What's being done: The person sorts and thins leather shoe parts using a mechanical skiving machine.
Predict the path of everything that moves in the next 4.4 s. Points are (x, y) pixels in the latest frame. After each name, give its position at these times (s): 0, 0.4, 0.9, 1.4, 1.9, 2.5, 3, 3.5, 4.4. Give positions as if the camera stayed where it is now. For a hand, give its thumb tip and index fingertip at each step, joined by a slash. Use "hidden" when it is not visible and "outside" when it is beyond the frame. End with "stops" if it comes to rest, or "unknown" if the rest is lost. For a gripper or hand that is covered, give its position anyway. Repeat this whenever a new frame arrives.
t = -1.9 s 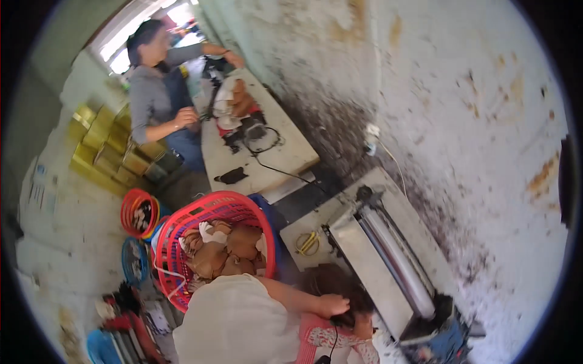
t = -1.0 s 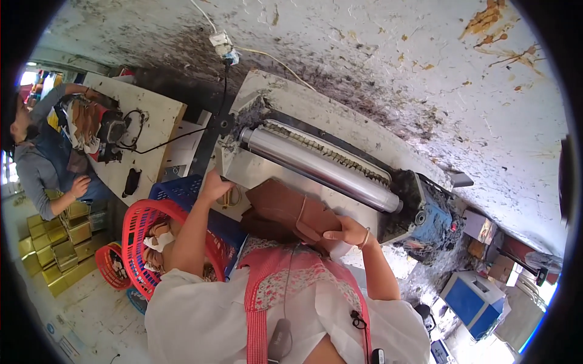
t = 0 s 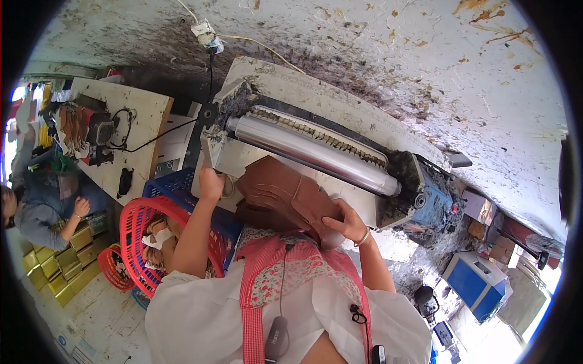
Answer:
stack of brown leather shoe pieces: (290, 194) (289, 195) (292, 196) (296, 204) (295, 209) (290, 201) (291, 198) (298, 199) (291, 196)
bunch of grey-backed brown leather pieces: hidden hidden hidden (318, 152) (322, 166) (319, 102) (325, 97) (333, 122) (340, 123)
left hand: (224, 169)/(216, 159) (219, 173)/(210, 162) (300, 135)/(296, 120) (295, 161)/(297, 158) (281, 181)/(289, 178) (298, 129)/(309, 128) (306, 109)/(317, 104) (299, 125)/(302, 119) (304, 116)/(313, 113)
right hand: (325, 221)/(327, 207) (325, 224)/(330, 210) (325, 211)/(331, 209) (324, 219)/(335, 206) (324, 224)/(330, 216) (327, 216)/(336, 212) (328, 224)/(332, 220) (329, 228)/(338, 216) (328, 225)/(332, 222)

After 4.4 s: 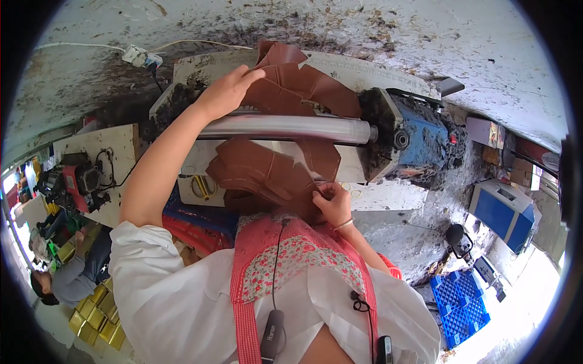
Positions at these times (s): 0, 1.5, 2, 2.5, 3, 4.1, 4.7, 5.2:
stack of brown leather shoe pieces: (266, 175) (286, 165) hidden hidden hidden hidden hidden hidden
bunch of grey-backed brown leather pieces: (287, 84) (282, 79) (281, 86) (270, 72) (412, 69) (408, 199) (397, 196) (397, 196)
stack of brown leather shoe pieces: hidden hidden hidden hidden hidden hidden (275, 236) (262, 196)
left hand: (245, 91)/(254, 85) (239, 95)/(248, 93) (240, 86)/(234, 82) (230, 74)/(227, 71) (327, 47)/(337, 36) (351, 200)/(362, 196) (227, 203)/(229, 197) (200, 169)/(199, 171)
right hand: (313, 193)/(319, 188) (317, 187)/(320, 183) (286, 205)/(289, 187) (285, 212)/(288, 188) (278, 209)/(278, 183) (266, 216)/(263, 191) (301, 253)/(291, 223) (305, 218)/(294, 185)

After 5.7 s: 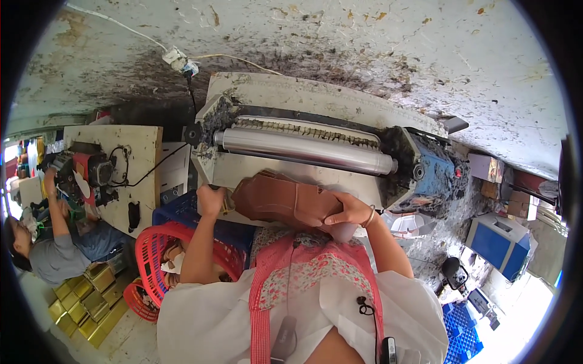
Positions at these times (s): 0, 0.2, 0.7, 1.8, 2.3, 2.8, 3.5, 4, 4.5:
stack of brown leather shoe pieces: (287, 202) (288, 202) (292, 203) (293, 195) (295, 200) (323, 118) (321, 101) (318, 98) (315, 99)
stack of brown leather shoe pieces: hidden hidden hidden hidden hidden (286, 211) (279, 218) (267, 237) (290, 198)
left hand: (222, 183)/(215, 183) (222, 185)/(212, 180) (223, 199)/(212, 194) (283, 120)/(287, 112) (278, 123)/(282, 117) (284, 129)/(283, 122) (286, 94)/(284, 85) (282, 91)/(279, 82) (275, 106)/(288, 98)
right hand: (326, 225)/(321, 196) (326, 225)/(320, 195) (328, 217)/(326, 193) (334, 212)/(338, 202) (335, 215)/(341, 204) (325, 219)/(337, 190) (306, 219)/(307, 204) (313, 242)/(302, 220) (334, 218)/(339, 210)

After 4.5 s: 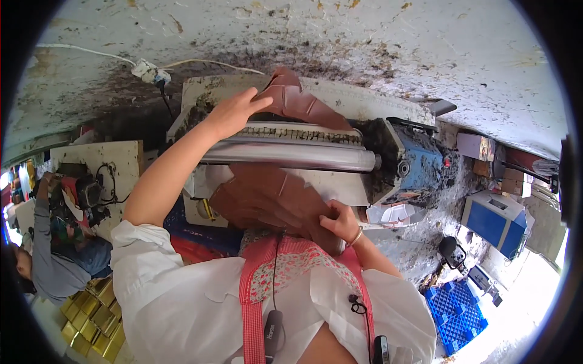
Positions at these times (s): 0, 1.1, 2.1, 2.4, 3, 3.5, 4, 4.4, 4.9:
stack of brown leather shoe pieces: (290, 98) (289, 81) (275, 68) (331, 168) (450, 206) (479, 264) (448, 241) (395, 212) (393, 213)
stack of brown leather shoe pieces: (273, 202) (289, 223) (281, 225) (300, 222) (375, 281) (405, 316) (411, 308) (393, 311) (398, 315)
left hand: (248, 110)/(261, 100) (257, 68)/(252, 60) (234, 111)/(242, 101) (235, 222)/(241, 203) (432, 223)/(444, 235) (474, 272)/(499, 274) (435, 244)/(438, 243) (369, 222)/(379, 216) (375, 283)/(384, 276)
right hand: (320, 217)/(324, 208) (307, 237)/(307, 216) (315, 237)/(311, 226) (330, 220)/(330, 210) (388, 294)/(398, 295) (416, 324)/(421, 327) (412, 328)/(417, 330) (399, 326)/(404, 327) (401, 326)/(407, 328)

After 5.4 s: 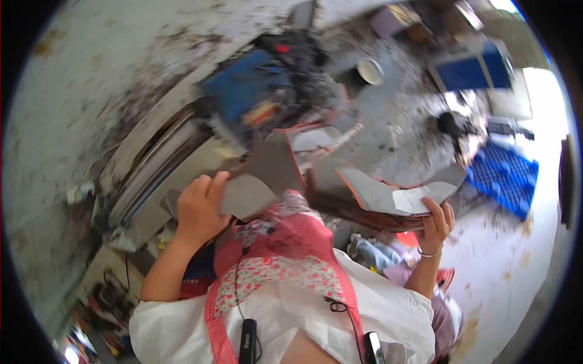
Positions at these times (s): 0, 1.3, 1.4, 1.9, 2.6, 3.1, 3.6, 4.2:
stack of brown leather shoe pieces: (396, 198) (249, 224) (222, 227) (205, 236) (199, 221) (181, 207) (163, 206) (195, 213)
grey-backed brown leather piece: (251, 187) (174, 200) (169, 201) (139, 160) (155, 134) hidden hidden hidden
left hand: (229, 210)/(229, 178) (169, 205)/(161, 205) (166, 216)/(153, 211) (180, 233)/(182, 227) (150, 159)/(145, 159) (139, 181)/(143, 185) (142, 192)/(141, 185) (175, 232)/(180, 227)
right hand: (412, 216)/(423, 212) (298, 208)/(287, 197) (275, 216)/(267, 201) (230, 230)/(222, 216) (224, 213)/(219, 199) (212, 205)/(204, 194) (210, 215)/(198, 203) (235, 227)/(218, 214)

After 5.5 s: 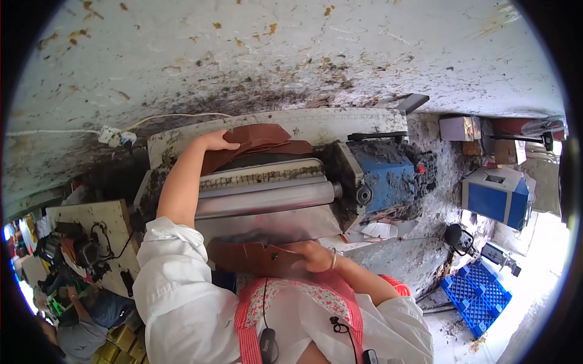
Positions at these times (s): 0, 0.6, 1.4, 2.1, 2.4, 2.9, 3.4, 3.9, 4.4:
stack of brown leather shoe pieces: (260, 258) (262, 266) (321, 309) (280, 279) (266, 258) (282, 271) (296, 280) (330, 279) (336, 291)
small bunch of grey-backed leather pieces: (255, 141) (269, 147) (309, 280) (260, 259) (188, 152) (259, 166) (296, 201) (450, 260) (375, 221)
left hand: (238, 147)/(228, 135) (232, 163)/(243, 158) (277, 308)/(296, 314) (188, 261)/(187, 251) (172, 162)/(178, 138) (246, 177)/(240, 169) (243, 207)/(246, 204) (415, 276)/(422, 272) (362, 237)/(368, 232)
right hand: (295, 268)/(283, 252) (295, 277)/(290, 267) (369, 283)/(376, 276) (313, 282)/(310, 269) (297, 268)/(294, 248) (315, 291)/(313, 275) (320, 298)/(321, 287) (341, 302)/(344, 291) (345, 309)/(348, 299)

